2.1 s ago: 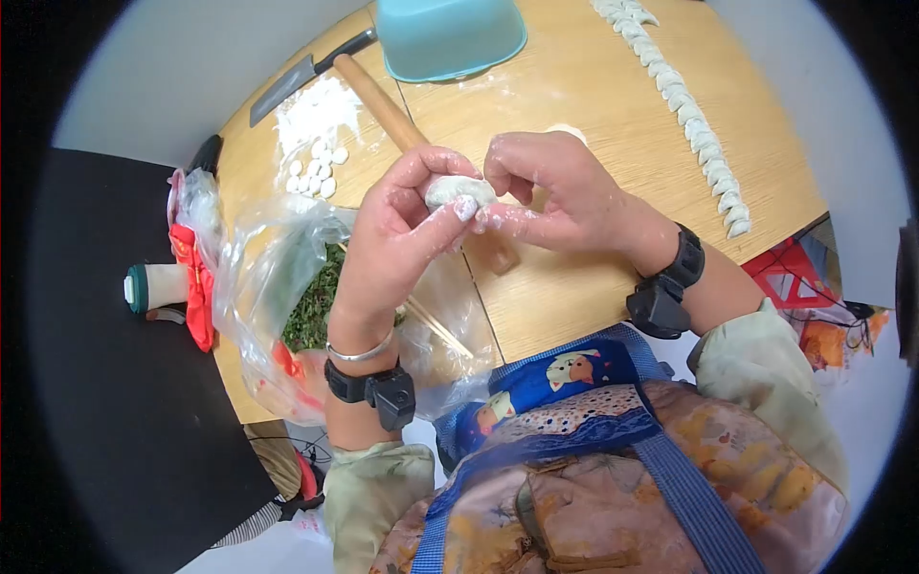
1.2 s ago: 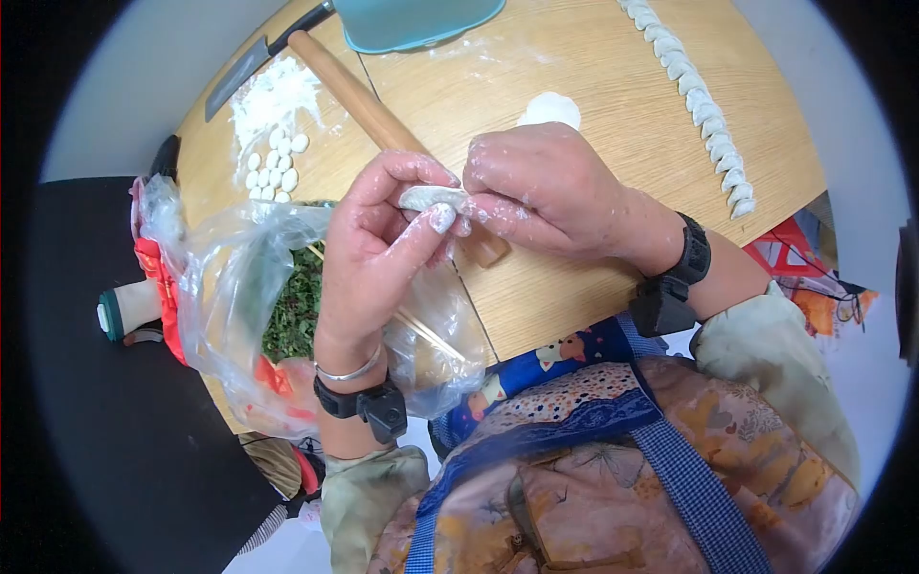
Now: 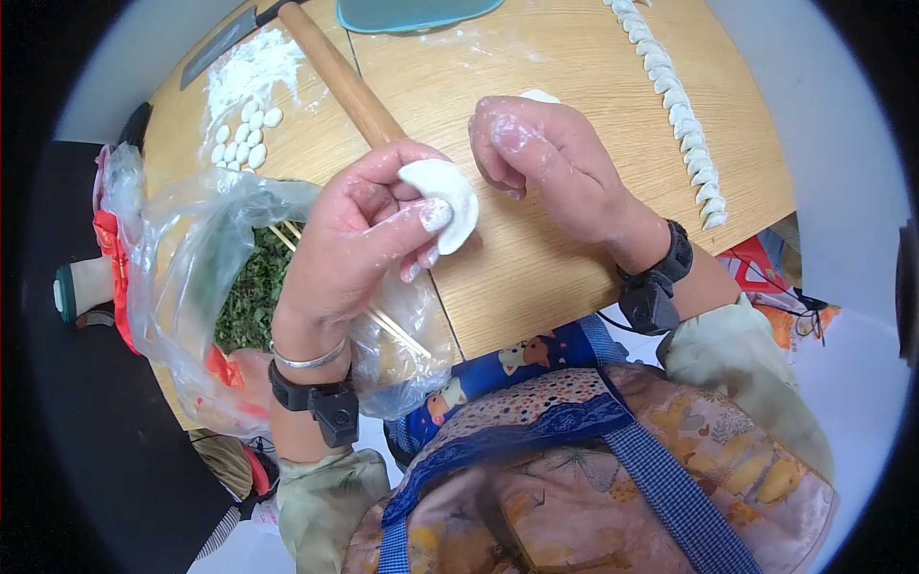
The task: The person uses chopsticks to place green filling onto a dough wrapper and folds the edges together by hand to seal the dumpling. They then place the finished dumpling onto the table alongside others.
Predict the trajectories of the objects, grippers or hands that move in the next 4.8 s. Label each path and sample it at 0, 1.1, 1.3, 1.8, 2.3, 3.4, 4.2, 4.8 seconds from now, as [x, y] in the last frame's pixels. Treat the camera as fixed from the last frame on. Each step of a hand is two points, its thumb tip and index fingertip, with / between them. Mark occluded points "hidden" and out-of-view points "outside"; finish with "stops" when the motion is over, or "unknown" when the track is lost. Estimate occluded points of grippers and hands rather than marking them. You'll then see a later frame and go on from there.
crescent-shaped dumpling: [449, 198] [466, 208] [458, 203] [448, 189] [441, 184] [422, 172] [418, 151] [417, 158]
left hand: [432, 208]/[449, 173] [453, 221]/[462, 200] [451, 206]/[465, 180] [445, 189]/[449, 165] [444, 193]/[448, 168] [422, 165]/[436, 156] [425, 179]/[414, 135] [421, 181]/[409, 140]
right hand: [488, 142]/[496, 173] [470, 157]/[477, 186] [458, 169]/[477, 189] [462, 166]/[481, 189] [460, 174]/[466, 186] [455, 168]/[465, 176] [453, 166]/[461, 169] [452, 184]/[457, 165]

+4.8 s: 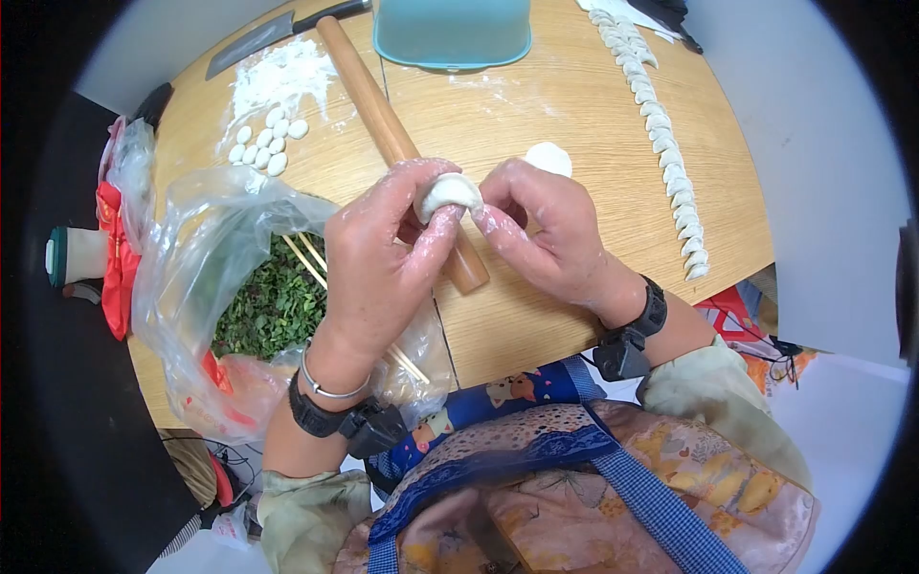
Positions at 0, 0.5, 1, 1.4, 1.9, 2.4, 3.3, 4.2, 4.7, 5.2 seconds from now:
crescent-shaped dumpling: [451, 192] [464, 196] [482, 184] [618, 157] [669, 70] [663, 67] stops
left hand: [450, 214]/[444, 175] [451, 219]/[448, 149] [450, 203]/[437, 205] [447, 212]/[439, 223] [455, 224]/[450, 228] [478, 235]/[471, 234] [480, 246]/[475, 228] [416, 190]/[428, 196] [424, 197]/[436, 201] [436, 201]/[443, 203]
right hand: [480, 220]/[486, 204] [479, 211]/[468, 172] [484, 204]/[485, 176] [615, 163]/[625, 138] [662, 73]/[666, 73] [660, 73]/[662, 68] [657, 68]/[662, 67] [579, 164]/[587, 157] [556, 162]/[563, 155] [553, 172]/[549, 163]

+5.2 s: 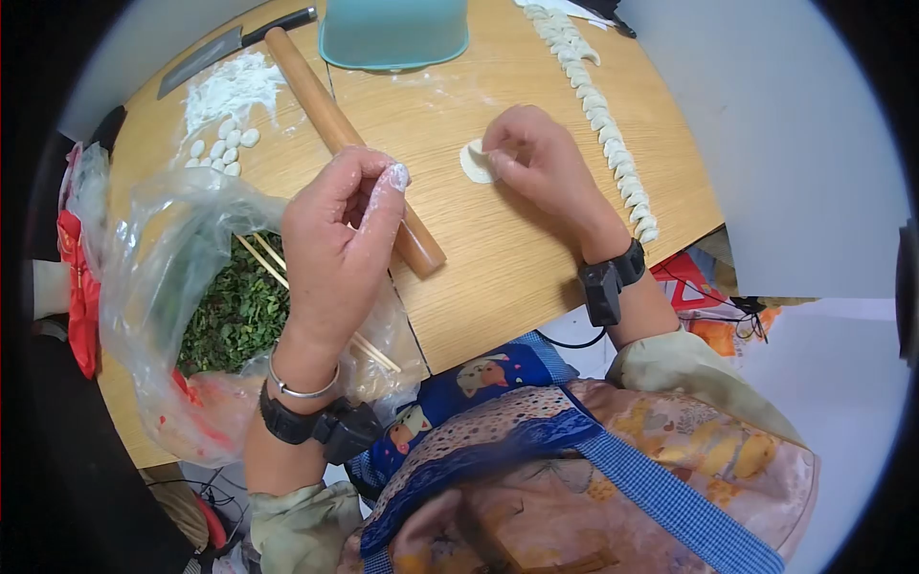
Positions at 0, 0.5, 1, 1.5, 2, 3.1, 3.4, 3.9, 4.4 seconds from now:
round dough wrapper: [482, 155] [479, 159] [454, 187] [460, 181] [458, 193] [506, 143] [466, 192] [410, 181] [253, 157]
round dough wrapper: [475, 165] [460, 182] [431, 213] [430, 207] [438, 210] [444, 183] [449, 185] [456, 187] [465, 189]
pair of wooden chopsticks: [281, 273] [281, 273] [281, 273] [281, 273] [281, 273] [281, 273] [281, 273] [281, 273] [310, 294]
left hand: [392, 177]/[398, 180] [418, 190]/[416, 181] [429, 196]/[429, 205] [419, 189]/[423, 198] [422, 192]/[422, 187] [418, 186]/[431, 146] [436, 204]/[425, 154] [411, 180]/[401, 164] [238, 143]/[243, 114]
right hand: [498, 151]/[493, 144] [497, 142]/[494, 134] [475, 182]/[462, 158] [460, 197]/[454, 161] [458, 200]/[451, 180] [524, 131]/[523, 122] [485, 176]/[478, 159] [463, 187]/[449, 182] [364, 348]/[359, 340]

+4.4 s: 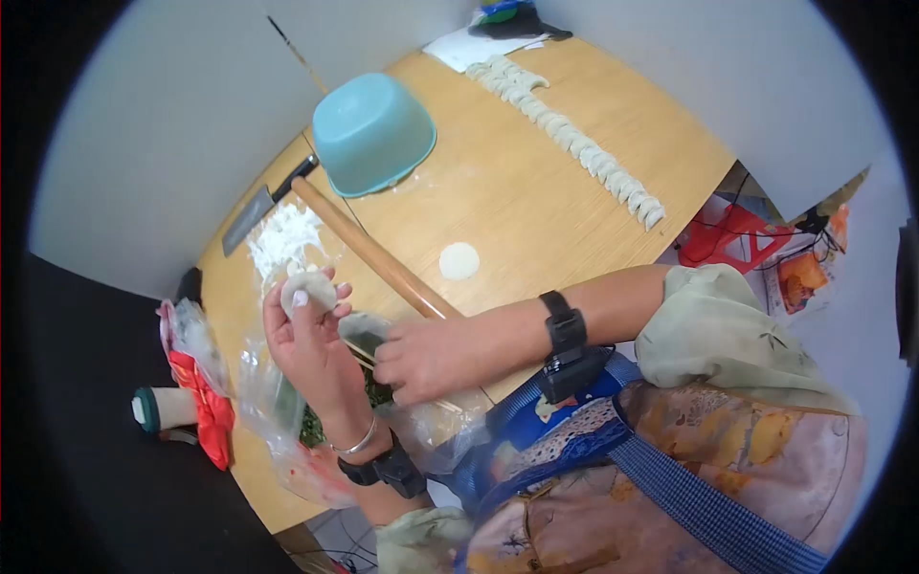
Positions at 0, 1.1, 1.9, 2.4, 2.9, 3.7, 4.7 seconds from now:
round dough wrapper: [309, 296] [331, 423] [342, 414] [345, 414] [346, 414] [357, 401] [336, 407]
pair of wooden chopsticks: [373, 364] [392, 316] [408, 296] [406, 300] [404, 305] [396, 307] [393, 331]
left hand: [295, 293]/[292, 275] [328, 437]/[317, 409] [339, 429]/[329, 401] [342, 429]/[331, 401] [341, 430]/[332, 402] [352, 419]/[348, 387] [329, 412]/[327, 395]
right hand: [423, 393]/[418, 388] [380, 338]/[378, 335] [373, 303]/[381, 310] [373, 308]/[374, 314] [374, 318]/[379, 324] [381, 295]/[382, 307] [382, 345]/[376, 346]

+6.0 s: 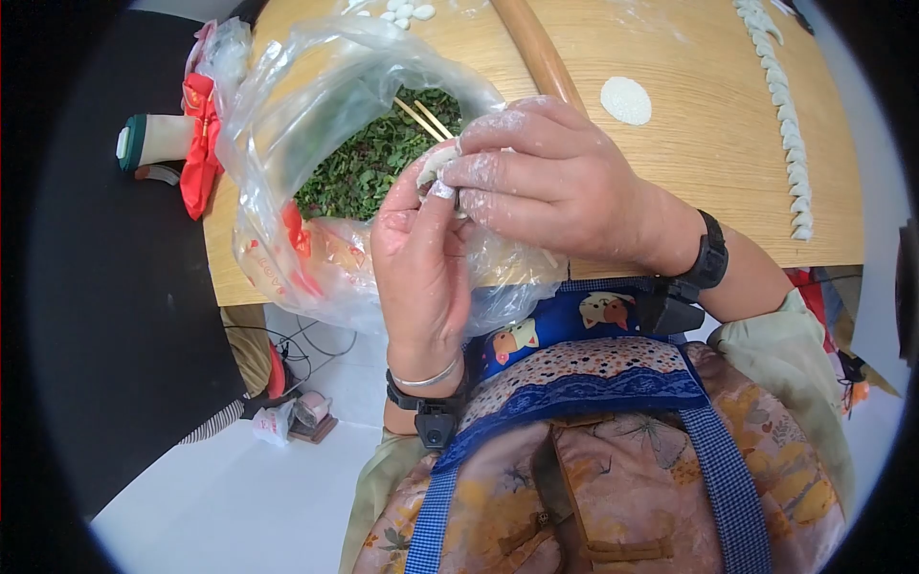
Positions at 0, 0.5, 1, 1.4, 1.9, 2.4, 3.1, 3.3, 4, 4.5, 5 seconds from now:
round dough wrapper: [438, 169] [447, 179] [460, 184] [457, 186] [457, 188] [456, 185] [448, 189] [456, 191] [458, 199] [454, 198] [452, 203]
left hand: [440, 184]/[448, 146] [435, 180]/[454, 149] [443, 183]/[456, 149] [453, 183]/[463, 150] [469, 186]/[475, 154] [435, 190]/[441, 158] [435, 190]/[446, 163] [438, 191]/[449, 164] [454, 197]/[450, 174] [457, 202]/[453, 177] [454, 206]/[453, 183]
right hand: [498, 210]/[483, 195] [487, 204]/[483, 181] [492, 200]/[474, 171] [492, 189]/[488, 166] [495, 184]/[498, 161] [483, 214]/[502, 171] [482, 204]/[485, 178] [485, 220]/[494, 184] [488, 218]/[494, 189] [485, 211]/[500, 189] [487, 223]/[491, 194]

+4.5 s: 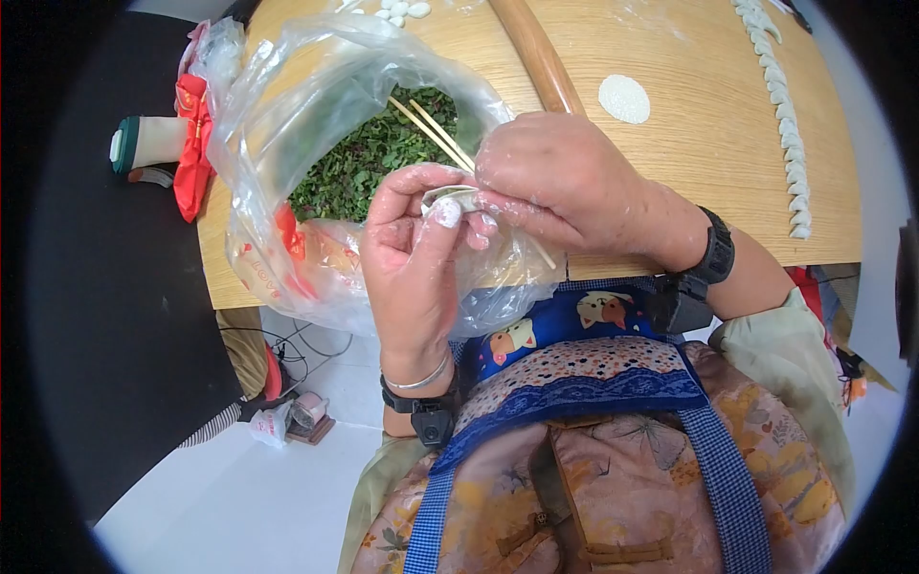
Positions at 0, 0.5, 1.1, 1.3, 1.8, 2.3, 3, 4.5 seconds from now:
round dough wrapper: [451, 199] [448, 205] [458, 206] [454, 196] [468, 193] [478, 201] [490, 205] [507, 219]
left hand: [454, 204]/[450, 178] [451, 208]/[449, 184] [464, 222]/[461, 185] [465, 216]/[454, 175] [478, 222]/[471, 183] [480, 224]/[473, 186] [492, 236]/[485, 196] [500, 237]/[493, 201]
right hand: [482, 213]/[498, 190] [485, 225]/[489, 195] [489, 223]/[497, 195] [490, 217]/[489, 195] [488, 223]/[507, 194] [490, 235]/[518, 199] [492, 227]/[526, 201] [490, 170]/[491, 183]

